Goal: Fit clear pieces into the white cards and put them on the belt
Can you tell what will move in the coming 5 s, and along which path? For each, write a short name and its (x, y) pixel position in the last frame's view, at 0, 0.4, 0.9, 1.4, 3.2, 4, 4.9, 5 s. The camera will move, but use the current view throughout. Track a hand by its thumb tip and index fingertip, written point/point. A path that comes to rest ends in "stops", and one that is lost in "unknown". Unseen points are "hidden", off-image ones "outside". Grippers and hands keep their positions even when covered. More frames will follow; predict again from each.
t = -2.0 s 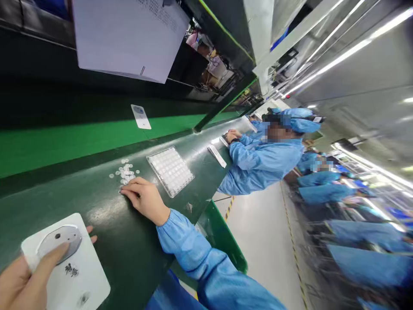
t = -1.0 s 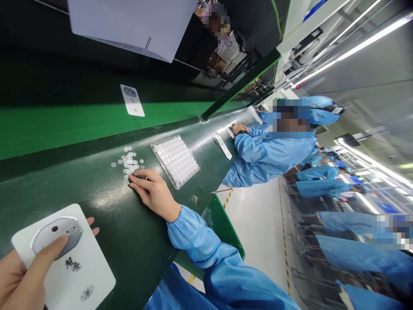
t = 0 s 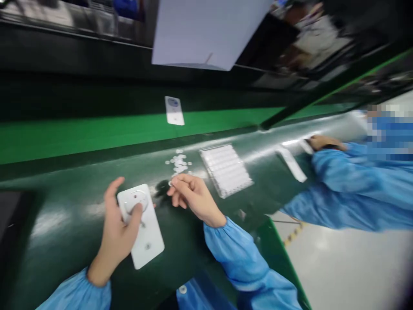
white card with grey circle: (141, 226) (133, 223) (137, 225) (137, 225) outside stops
white card with grey circle: (174, 110) (174, 110) (174, 110) (174, 110) hidden (137, 207) (146, 210) (146, 210)
small clear round piece: (170, 183) (149, 202) (148, 203) (145, 203) hidden hidden hidden hidden
left hand: (138, 203)/(126, 180) (149, 209)/(149, 201) (152, 213)/(138, 183) (150, 212)/(120, 177) unknown
right hand: (169, 179)/(169, 185) (148, 199)/(154, 212) (150, 203)/(151, 208) (147, 204)/(148, 212) (167, 191)/(158, 189) (139, 228)/(142, 234) (158, 211)/(148, 204) (155, 212)/(144, 204)

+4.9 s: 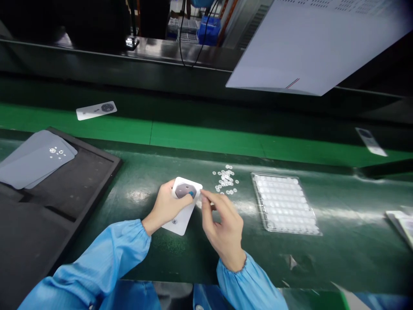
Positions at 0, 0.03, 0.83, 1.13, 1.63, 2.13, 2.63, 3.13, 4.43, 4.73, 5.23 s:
white card with grey circle: (182, 206) (182, 206) (180, 203) (183, 202) (189, 203) (192, 204) (199, 205) (198, 211) (195, 211) (195, 209) (180, 172)
small clear round piece: hidden hidden hidden hidden (228, 202) (208, 264) (217, 235) (205, 214) (200, 202) hidden hidden
left hand: (193, 197)/(191, 192) (193, 197)/(192, 192) (189, 194)/(189, 191) (188, 191)/(186, 189) (192, 191)/(186, 188) (191, 195)/(175, 167) (194, 201)/(196, 196) (202, 215)/(206, 211) (202, 216)/(184, 176) (200, 205)/(192, 189) (155, 178)/(149, 160)
right hand: (205, 201)/(197, 192) (202, 200)/(195, 192) (203, 188)/(200, 191) (325, 284)/(318, 284) (237, 210)/(231, 202) (209, 284)/(206, 263) (216, 236)/(212, 247) (207, 212)/(203, 220) (201, 203)/(206, 208) (203, 201)/(202, 208) (187, 179)/(186, 180)

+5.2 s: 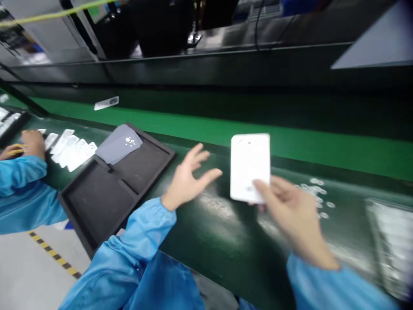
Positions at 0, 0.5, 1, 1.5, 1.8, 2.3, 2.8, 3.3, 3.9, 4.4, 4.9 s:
white card with grey circle: (250, 168) (265, 123) stops
white card with grey circle: hidden (123, 142) (247, 237) (240, 231) (238, 231) (239, 231) (238, 232) (240, 232) (240, 232) (237, 223) (240, 232)
small clear round piece: hidden hidden hidden hidden hidden hidden hidden hidden (316, 210) (285, 218) (263, 217)
left hand: (212, 171)/(207, 153) (122, 151)/(120, 153) (268, 228)/(255, 194) (258, 219)/(255, 219) (252, 222)/(259, 213) (250, 223)/(253, 208) (249, 224)/(257, 207) (257, 220)/(255, 199) (260, 219)/(251, 196) (255, 215)/(259, 211) (262, 220)/(263, 220)
right hand: (250, 179)/(246, 181) (217, 182)/(213, 174) (270, 222)/(251, 208) (265, 228)/(270, 203) (265, 227)/(268, 204) (260, 229)/(248, 211) (262, 222)/(251, 218) outside (326, 213)/(314, 210) (292, 216)/(284, 224) (267, 220)/(264, 221)

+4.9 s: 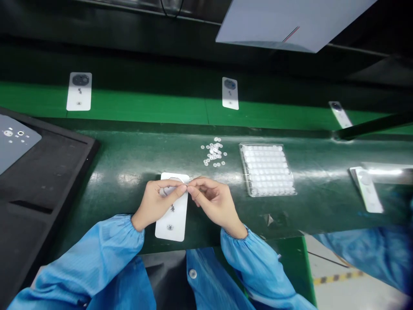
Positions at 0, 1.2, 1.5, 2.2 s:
small clear round piece: (186, 186) (189, 194) (187, 193) (182, 187)
left hand: (186, 189)/(187, 188) (189, 198)/(193, 190) (190, 197)/(192, 192) (187, 195)/(169, 158)
right hand: (188, 189)/(187, 189) (190, 192)/(191, 200) (188, 193)/(189, 201) (183, 188)/(183, 194)

